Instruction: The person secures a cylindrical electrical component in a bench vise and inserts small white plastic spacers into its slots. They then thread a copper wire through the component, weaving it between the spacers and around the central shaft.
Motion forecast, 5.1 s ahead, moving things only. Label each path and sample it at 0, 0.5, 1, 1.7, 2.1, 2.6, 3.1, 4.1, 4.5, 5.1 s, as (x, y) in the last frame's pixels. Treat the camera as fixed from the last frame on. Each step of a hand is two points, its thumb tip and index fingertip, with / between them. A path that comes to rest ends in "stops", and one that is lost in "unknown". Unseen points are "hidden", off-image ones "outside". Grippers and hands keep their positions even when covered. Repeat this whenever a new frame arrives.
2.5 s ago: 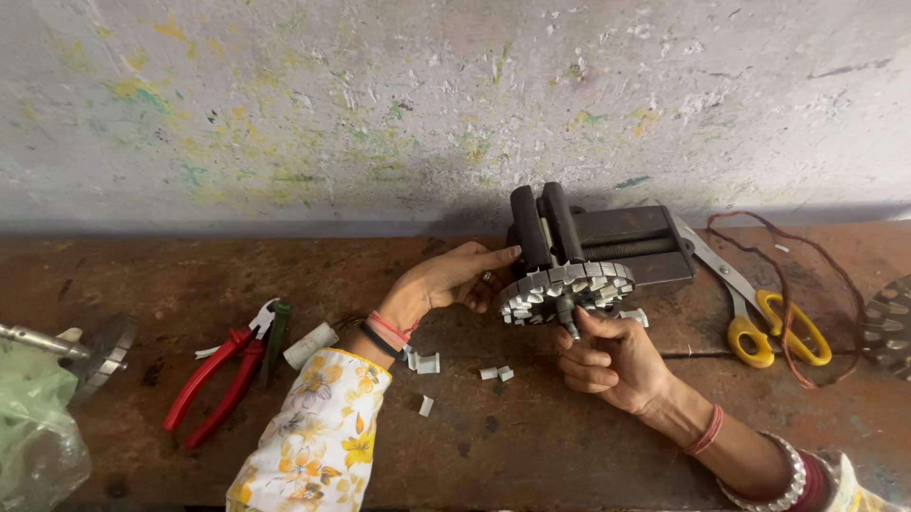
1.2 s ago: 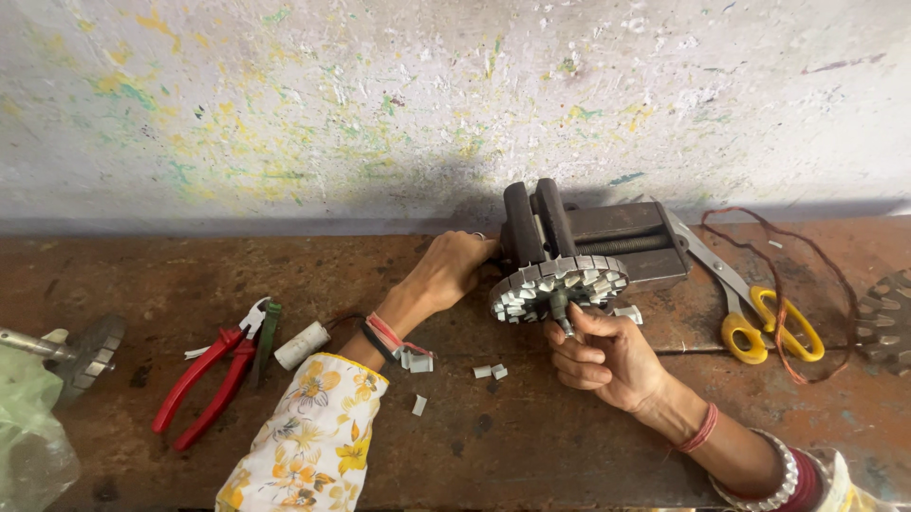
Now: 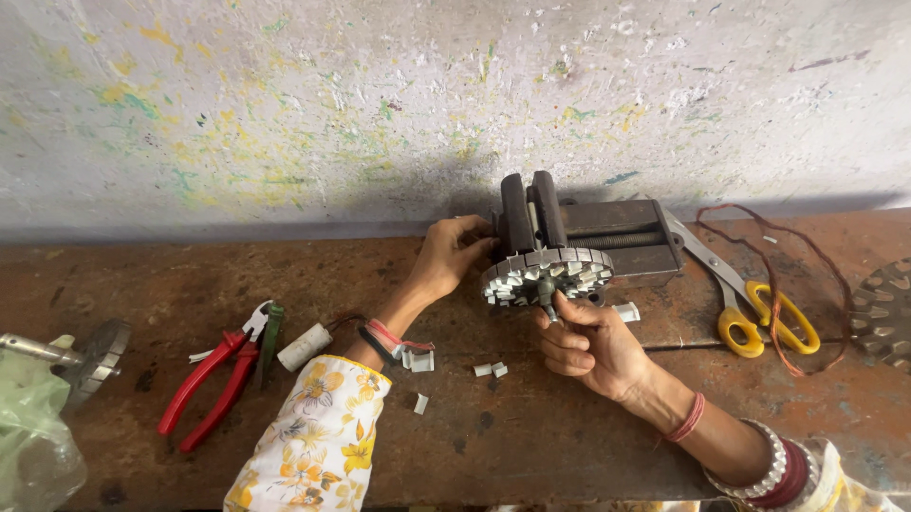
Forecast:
slotted metal stator with white spacers: (547, 276) (547, 279) (547, 277) (548, 287) (550, 290) (553, 310) (550, 306) (551, 307) (552, 308) (548, 271)
left hand: (492, 244)/(496, 236) (491, 236)/(493, 245) (506, 247)/(493, 256) (488, 289)/(488, 272) (488, 292)/(489, 295) (503, 301)/(504, 289) (485, 303)/(497, 300) (486, 203)/(487, 218) (492, 196)/(496, 203) (495, 205)/(500, 206)
right hand: (566, 291)/(551, 323) (564, 293)/(549, 323) (566, 293)/(550, 326) (568, 305)/(556, 340) (569, 307)/(556, 342) (568, 325)/(556, 361) (569, 323)/(555, 357) (568, 323)/(554, 359) (569, 321)/(555, 358) (568, 289)/(552, 321)

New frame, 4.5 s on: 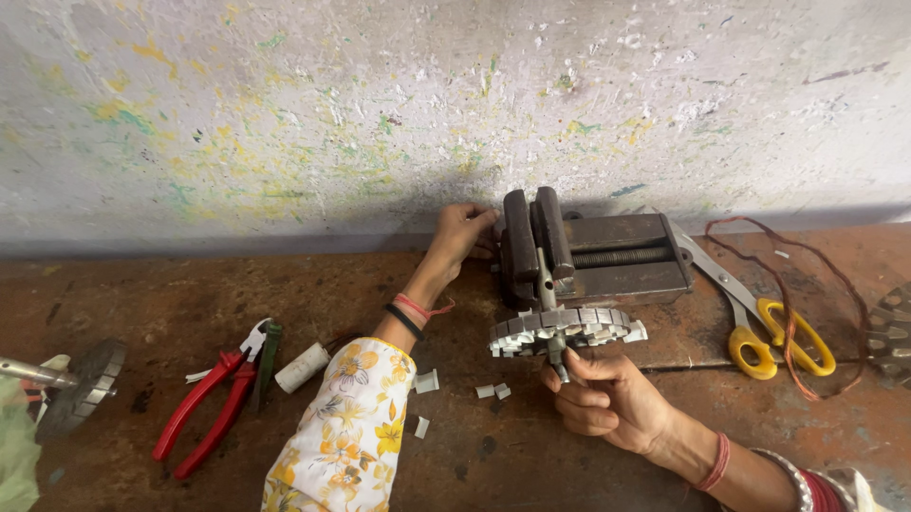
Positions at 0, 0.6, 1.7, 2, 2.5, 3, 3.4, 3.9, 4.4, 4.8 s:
slotted metal stator with white spacers: (558, 331) (553, 293) stops
left hand: (495, 213)/(499, 220) (497, 222)/(502, 222) (491, 216)/(495, 214) (495, 216)/(498, 207) (494, 209)/(506, 214) (494, 188)/(500, 191) (492, 200)/(498, 193) stops
right hand: (575, 345)/(562, 383) (574, 311)/(558, 345) (577, 313)/(559, 348) (577, 312)/(560, 347) (578, 312)/(560, 345) (573, 309)/(555, 346) (568, 304)/(555, 342) (567, 309)/(551, 348) stops

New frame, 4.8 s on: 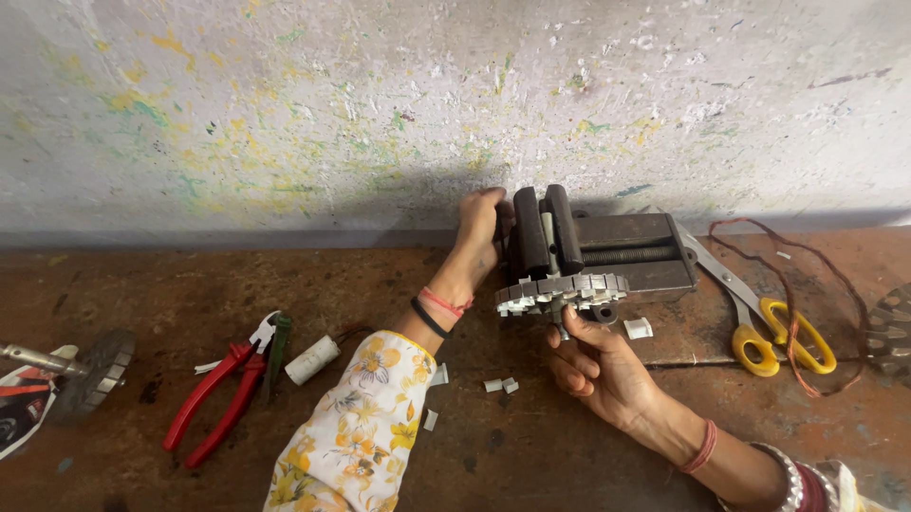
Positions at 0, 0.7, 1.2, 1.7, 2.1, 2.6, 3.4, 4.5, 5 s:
left hand: (500, 194)/(507, 194) (509, 211)/(508, 221) (507, 216)/(497, 243) (511, 210)/(498, 238) (510, 207)/(500, 232) (517, 200)/(502, 223) (492, 192)/(492, 197) (482, 241)/(477, 242) (485, 249)/(460, 212)
right hand: (575, 304)/(559, 342) (578, 297)/(569, 342) (575, 298)/(574, 345) (576, 297)/(572, 345) (588, 295)/(581, 343) (582, 298)/(572, 343) (564, 333)/(538, 345) (651, 245)/(656, 241) (644, 251)/(645, 249)

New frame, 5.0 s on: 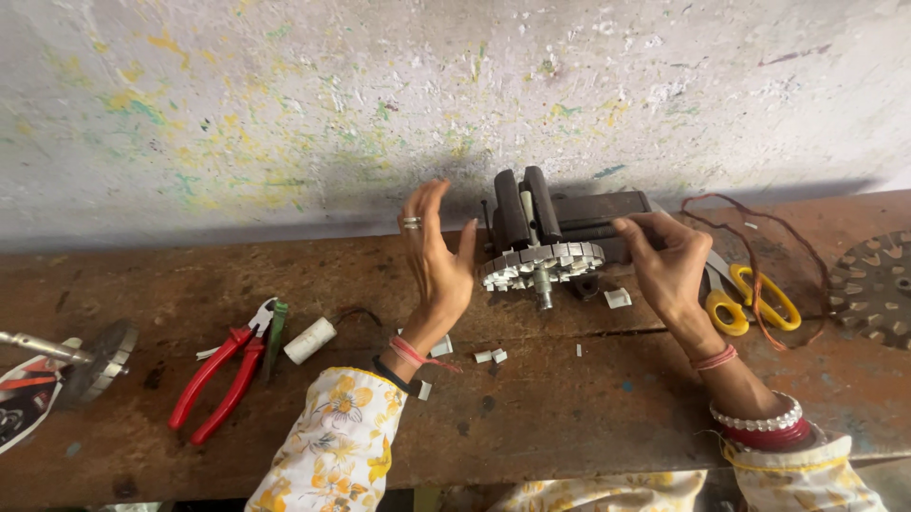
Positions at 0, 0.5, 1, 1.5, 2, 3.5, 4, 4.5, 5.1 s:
left hand: (471, 221)/(446, 185) (512, 264)/(503, 237) (513, 242)/(514, 243) (509, 249)/(510, 262) (505, 244)/(506, 264) (513, 256)/(515, 256) (516, 257)/(519, 257) (514, 260)/(517, 259) (504, 249)/(510, 271)
right hand: (621, 219)/(622, 218) (599, 249)/(592, 229) (601, 236)/(593, 238) (595, 240)/(594, 234) (599, 235)/(594, 235) (557, 277)/(562, 252) stops

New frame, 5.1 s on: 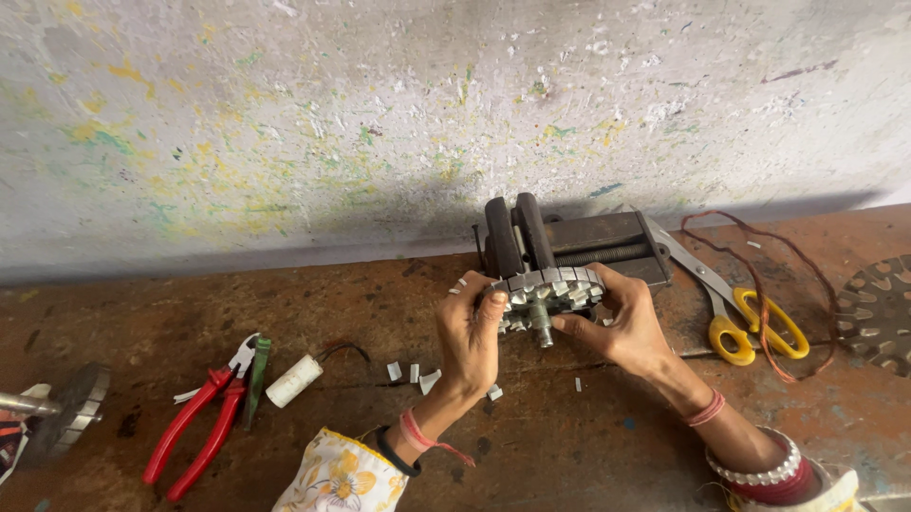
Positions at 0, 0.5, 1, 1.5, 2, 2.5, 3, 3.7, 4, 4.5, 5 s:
slotted metal stator with white spacers: (538, 297) (540, 295) (529, 281) (529, 288) (527, 287) (528, 285) (529, 284) (529, 287) (528, 287) (530, 282) (536, 281)
left hand: (496, 294)/(504, 312) (498, 289)/(502, 304) (479, 264)/(483, 285) (492, 292)/(501, 285) (474, 297)/(487, 277) (477, 275)/(478, 304) (477, 275)/(477, 307) (478, 276)/(481, 300) (477, 275)/(477, 306) (483, 273)/(488, 298) (489, 272)/(491, 294)
right hand: (557, 322)/(561, 288) (557, 323)/(559, 282) (539, 311)/(546, 228) (562, 311)/(558, 267) (602, 290)/(585, 266) (590, 278)/(599, 301) (554, 323)/(562, 267) (575, 325)/(582, 309) (578, 322)/(581, 308) (576, 313)/(597, 307) (606, 293)/(618, 276)

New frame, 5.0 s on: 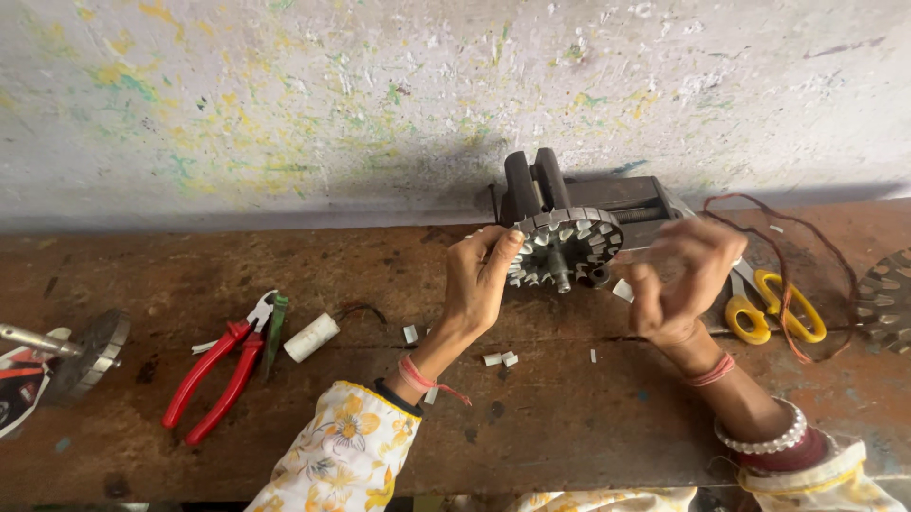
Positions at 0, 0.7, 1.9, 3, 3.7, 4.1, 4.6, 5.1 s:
red-handled cutting pliers: (228, 353) (228, 353) (235, 348) (535, 302) (524, 296) (523, 295) (540, 293) (540, 293)
left hand: (515, 235)/(513, 260) (512, 237)/(519, 257) (248, 352)/(224, 335) (513, 323)/(503, 302) (502, 315)/(486, 283) (500, 312)/(483, 285) (449, 212)/(463, 206) (559, 250)/(550, 199)
right hand: (635, 260)/(649, 243) (606, 247)/(602, 227) (595, 249)/(594, 230) (592, 245)/(594, 230) (590, 252)/(591, 239) (597, 259)/(591, 239) (653, 221)/(631, 214) (591, 262)/(614, 209)

